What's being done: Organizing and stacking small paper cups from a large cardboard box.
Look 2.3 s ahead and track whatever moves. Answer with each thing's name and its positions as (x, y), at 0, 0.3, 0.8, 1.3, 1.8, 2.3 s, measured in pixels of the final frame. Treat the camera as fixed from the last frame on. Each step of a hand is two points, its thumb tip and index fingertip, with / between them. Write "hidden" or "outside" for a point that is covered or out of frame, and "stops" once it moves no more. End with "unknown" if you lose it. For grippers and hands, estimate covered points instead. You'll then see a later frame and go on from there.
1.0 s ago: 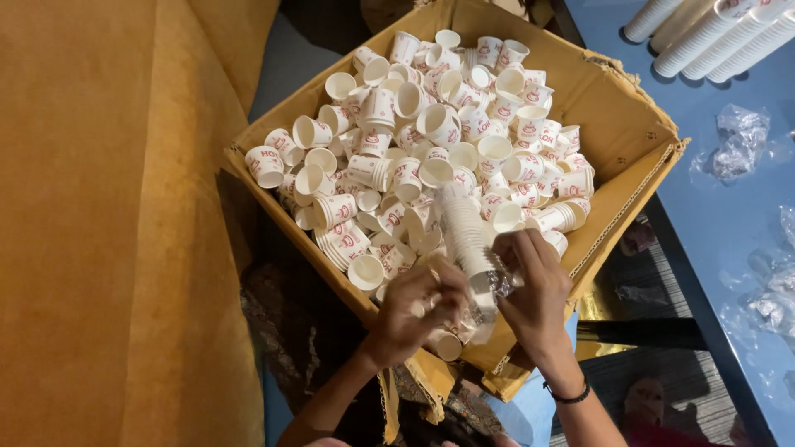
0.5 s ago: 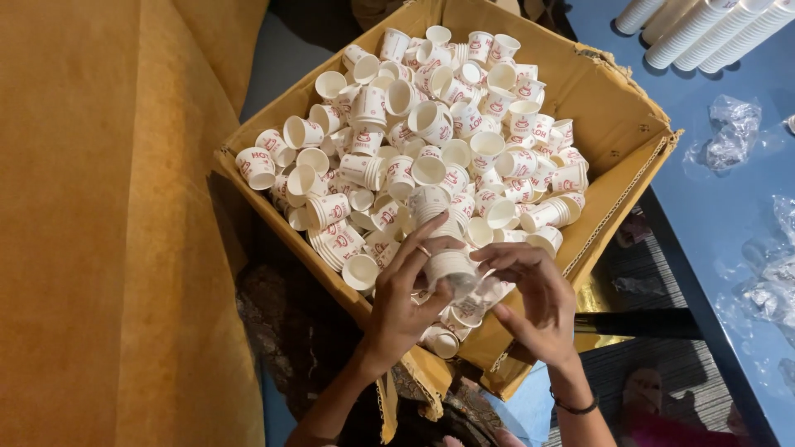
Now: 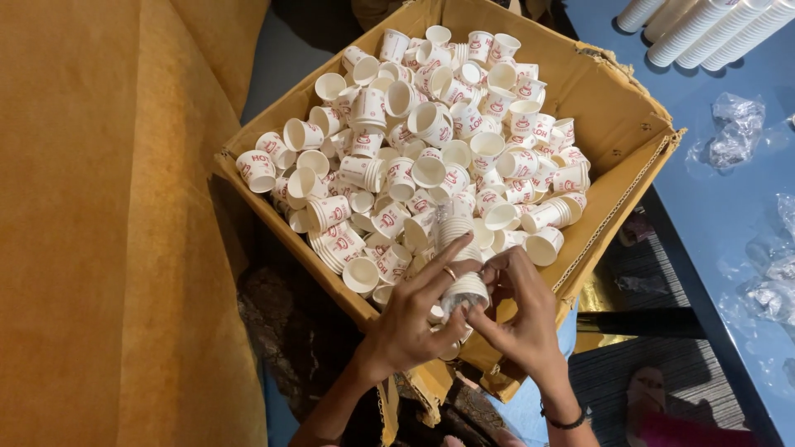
plastic-wrapped stack of paper cups: (461, 261) (462, 263) (524, 256) (767, 220) (732, 220) (732, 220)
white paper cup with red print: (543, 246) (543, 246) (543, 246) (543, 246) (507, 229) (473, 214)
left hand: (463, 303)/(475, 263) (459, 308)/(478, 266) (480, 322)/(464, 252) (467, 322)/(445, 312) (455, 321)/(428, 329) (459, 278)/(421, 220)
right hand: (468, 301)/(487, 274) (483, 303)/(493, 287) (525, 287)/(541, 225) (734, 233)/outside (506, 209)/(527, 182) (480, 242)/(495, 198)

